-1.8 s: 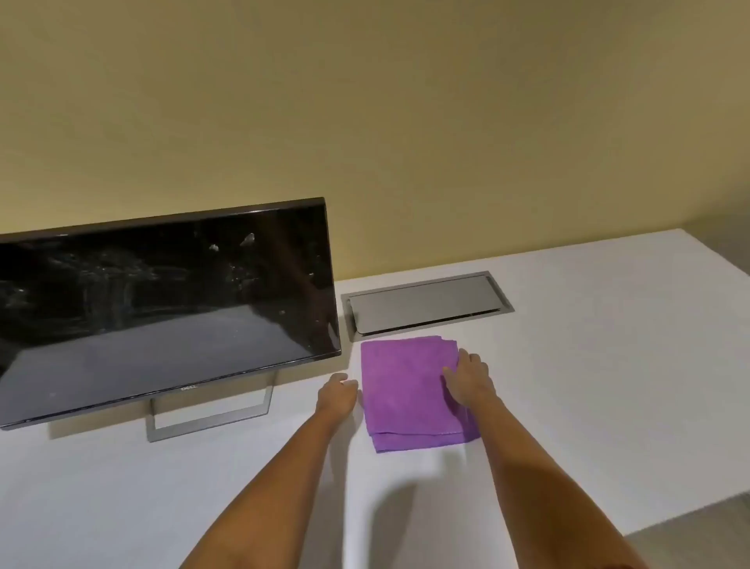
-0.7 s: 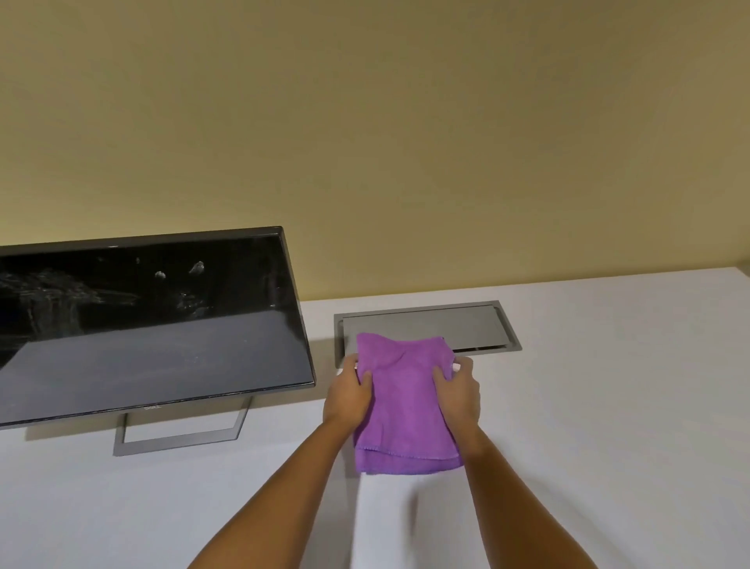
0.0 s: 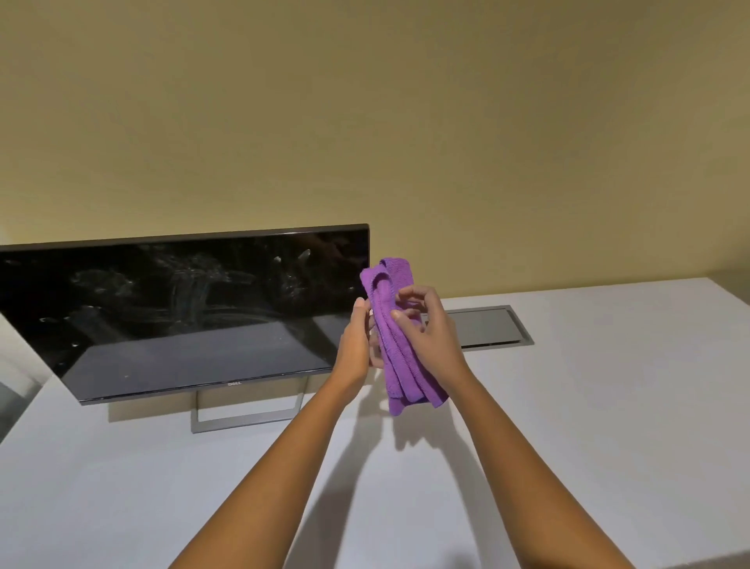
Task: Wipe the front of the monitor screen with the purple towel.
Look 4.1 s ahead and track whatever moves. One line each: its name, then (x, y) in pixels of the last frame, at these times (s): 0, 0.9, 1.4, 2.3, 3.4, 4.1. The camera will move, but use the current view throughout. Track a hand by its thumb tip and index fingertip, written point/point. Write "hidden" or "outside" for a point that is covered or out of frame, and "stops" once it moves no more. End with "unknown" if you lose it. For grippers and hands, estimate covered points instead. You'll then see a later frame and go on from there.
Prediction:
purple towel: (396, 337) (295, 293) (268, 267) (207, 266) (144, 269) (43, 279)
left hand: (364, 296)/(398, 308) (187, 237)/(206, 229) (139, 235)/(156, 232) (78, 239)/(102, 231) outside/(9, 239) outside
right hand: (395, 313)/(399, 295) (317, 258)/(316, 200) (254, 252)/(243, 212) (196, 255)/(181, 234) (156, 268)/(126, 230) (77, 289)/(22, 246)

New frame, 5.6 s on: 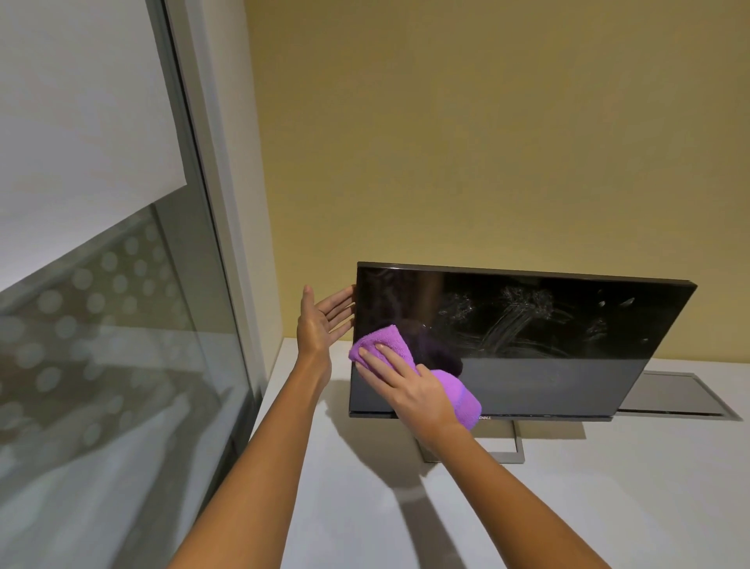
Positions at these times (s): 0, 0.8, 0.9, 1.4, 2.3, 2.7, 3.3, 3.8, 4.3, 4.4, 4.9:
purple towel: (412, 375) (438, 346) (428, 321) (400, 310) (427, 343) (415, 338) (469, 333) (523, 331) (563, 340) (594, 334) (618, 342)
left hand: (311, 286)/(353, 290) (311, 287)/(352, 290) (312, 284)/(353, 289) (314, 285)/(353, 290) (313, 289)/(351, 290) (319, 296)/(350, 292) (351, 304)/(350, 288) (387, 296)/(352, 279) (532, 280)/(517, 266) (534, 278)/(518, 268) (538, 284)/(519, 271)
right hand: (405, 389)/(365, 359) (433, 356)/(406, 317) (419, 335)/(407, 290) (398, 316)/(379, 275) (434, 347)/(408, 308) (419, 351)/(396, 308) (470, 345)/(453, 300) (514, 344)/(504, 298) (561, 349)/(552, 304) (585, 345)/(581, 300) (613, 351)/(619, 306)

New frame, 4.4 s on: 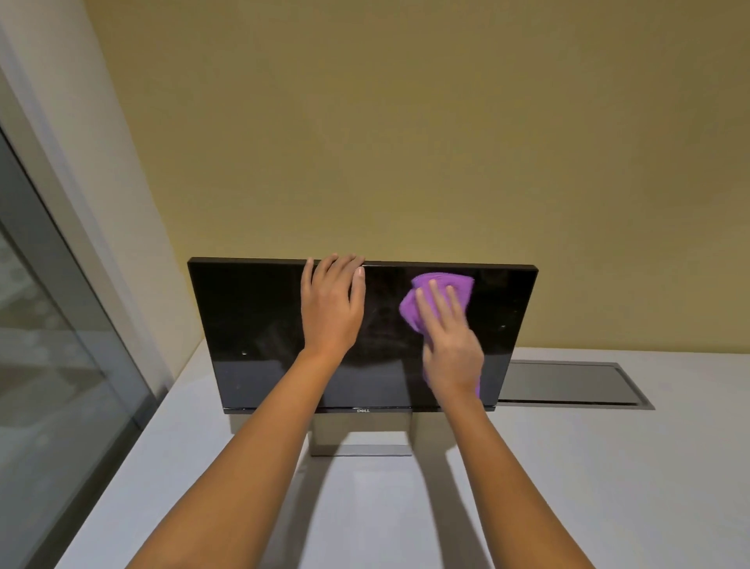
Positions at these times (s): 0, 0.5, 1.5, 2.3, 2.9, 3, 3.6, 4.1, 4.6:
purple towel: (442, 323) (470, 331) (522, 339) (489, 296) (514, 328) (515, 336) (505, 307) (499, 328) (480, 355)
left hand: (355, 268)/(357, 259) (367, 274)/(359, 262) (396, 273)/(379, 261) (423, 282)/(408, 264) (421, 285)/(408, 262) (422, 285)/(408, 261) (419, 285)/(407, 262) (417, 285)/(407, 262) (406, 283)/(404, 264)
right hand: (439, 334)/(425, 289) (472, 339)/(466, 294) (523, 341)/(529, 293) (484, 306)/(466, 262) (529, 313)/(542, 259) (522, 322)/(542, 269) (502, 317)/(493, 263) (491, 341)/(490, 293) (475, 365)/(480, 318)

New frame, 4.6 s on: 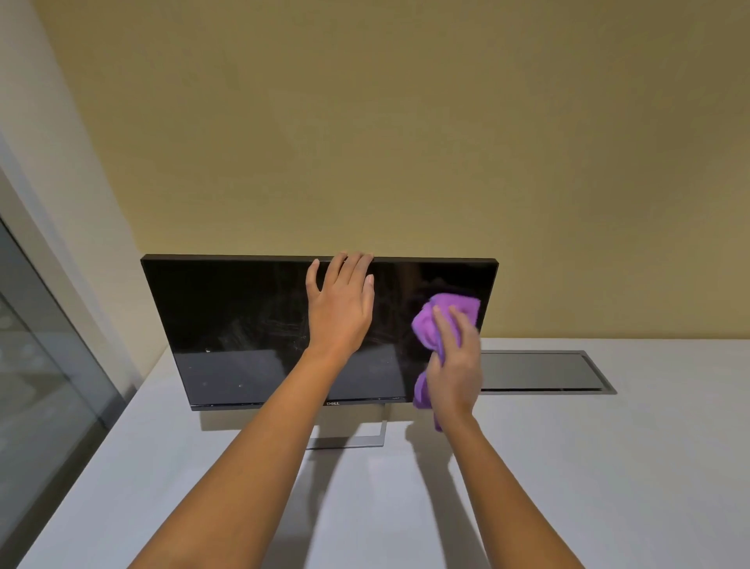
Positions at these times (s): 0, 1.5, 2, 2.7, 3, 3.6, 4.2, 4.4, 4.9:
purple towel: (442, 345) (322, 312) (319, 310) (252, 326) (270, 314) (244, 319) (226, 326) (212, 324) (240, 362)
left hand: (365, 276)/(365, 256) (233, 265)/(244, 250) (219, 271)/(232, 252) (191, 270)/(208, 252) (160, 272)/(166, 246) (132, 304)/(171, 301) (128, 305)/(170, 303) stops
right hand: (438, 355)/(441, 309) (311, 310)/(319, 279) (314, 300)/(334, 275) (234, 332)/(229, 308) (261, 325)/(258, 289) (230, 317)/(212, 295) (214, 322)/(192, 303) (195, 312)/(174, 295) (225, 357)/(196, 336)

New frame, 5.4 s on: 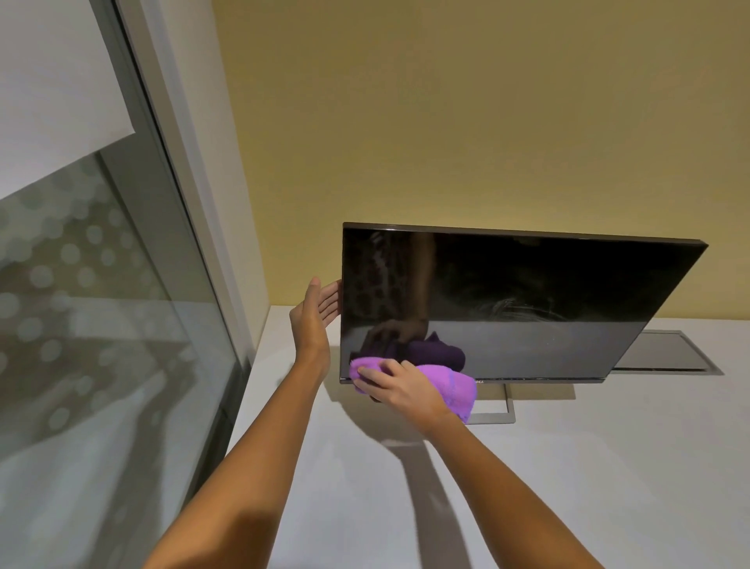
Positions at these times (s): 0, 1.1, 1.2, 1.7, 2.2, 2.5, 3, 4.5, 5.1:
purple towel: (422, 384) (430, 435) (399, 427) (424, 416) (429, 420) (422, 419) (362, 422) (422, 350) (437, 305)
left hand: (316, 281)/(336, 279) (340, 287)/(338, 283) stops
right hand: (392, 409)/(359, 385) (391, 420)/(378, 387) (368, 420)/(355, 387) (398, 423)/(382, 395) (403, 453)/(393, 401) (394, 428)/(385, 389) (335, 445)/(328, 407) (407, 371)/(401, 329) (407, 303)/(432, 264)

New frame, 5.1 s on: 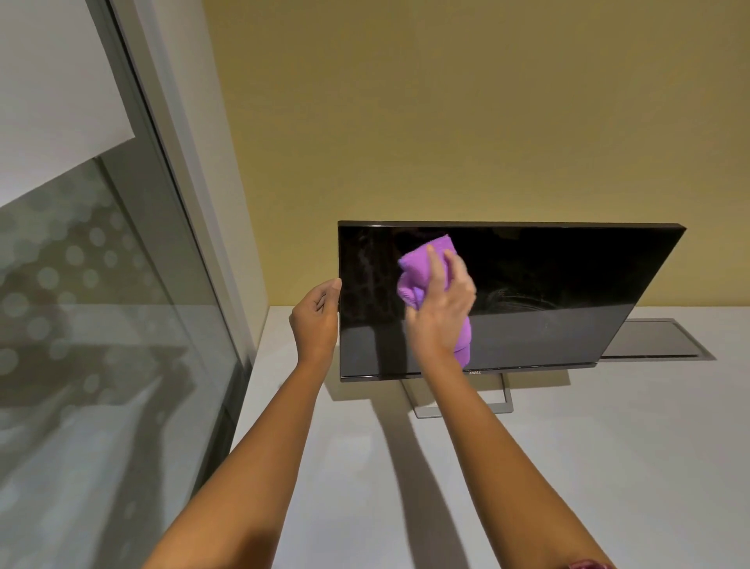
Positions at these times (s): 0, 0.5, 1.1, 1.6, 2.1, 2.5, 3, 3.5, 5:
purple towel: (431, 296) (475, 309) (455, 283) (498, 280) (531, 256) (419, 259) (495, 257) (453, 259) (452, 280)
left hand: (336, 283)/(338, 283) (336, 284)/(335, 282) (332, 288)/(333, 278) (344, 288)/(329, 279) (353, 232)/(331, 215) (335, 232)/(333, 215) stops
right hand: (403, 295)/(425, 257) (459, 309)/(506, 274) (432, 284)/(441, 235) (462, 292)/(488, 235) (506, 263)/(519, 197) (374, 277)/(370, 223) (505, 248)/(521, 200) (475, 222)/(458, 203) (421, 278)/(442, 233)

